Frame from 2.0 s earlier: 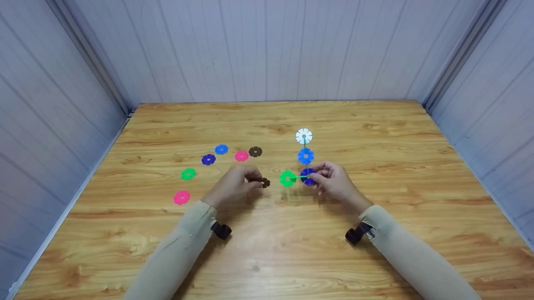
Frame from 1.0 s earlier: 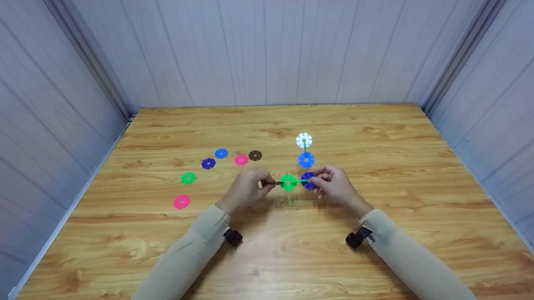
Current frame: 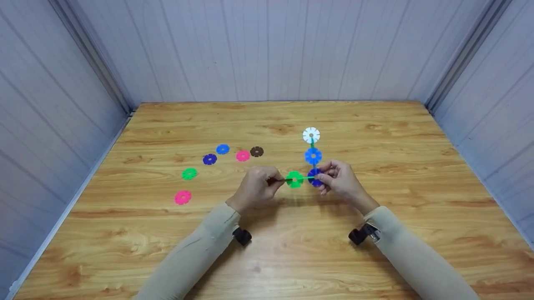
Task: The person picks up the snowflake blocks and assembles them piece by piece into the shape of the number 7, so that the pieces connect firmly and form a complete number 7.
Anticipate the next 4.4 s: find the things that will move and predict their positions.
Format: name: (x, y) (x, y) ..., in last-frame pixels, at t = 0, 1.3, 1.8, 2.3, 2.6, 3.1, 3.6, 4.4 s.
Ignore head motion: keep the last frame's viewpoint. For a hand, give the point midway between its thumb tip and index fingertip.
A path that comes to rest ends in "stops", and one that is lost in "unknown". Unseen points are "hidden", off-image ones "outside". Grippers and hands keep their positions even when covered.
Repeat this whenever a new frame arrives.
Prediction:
pink snowflake block: (183, 197) (183, 197) (183, 197) (183, 197) (183, 197) (183, 197) (184, 197) (213, 189)
left hand: (280, 181) (281, 179) (280, 178) (283, 179) (274, 173) (212, 168) (183, 193) (215, 187)

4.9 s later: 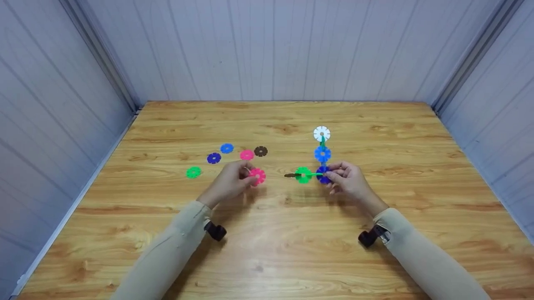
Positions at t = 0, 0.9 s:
pink snowflake block: (257, 176) (276, 177)
left hand: (255, 176) (276, 172)

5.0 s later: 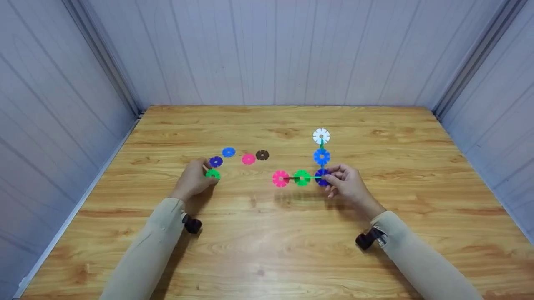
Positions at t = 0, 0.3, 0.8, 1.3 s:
green snowflake block: (213, 175) (232, 176) (258, 177) (266, 178)
left hand: (212, 174) (230, 176) (255, 178) (262, 180)

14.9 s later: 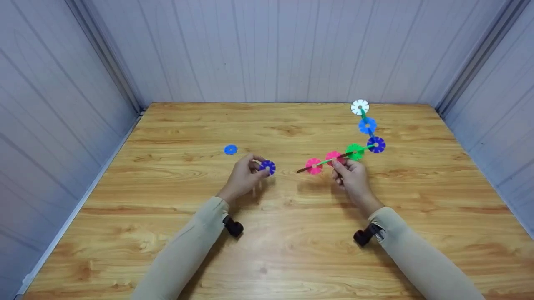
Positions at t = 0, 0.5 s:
dark blue snowflake block: (267, 167) (286, 175)
left hand: (264, 166) (283, 173)

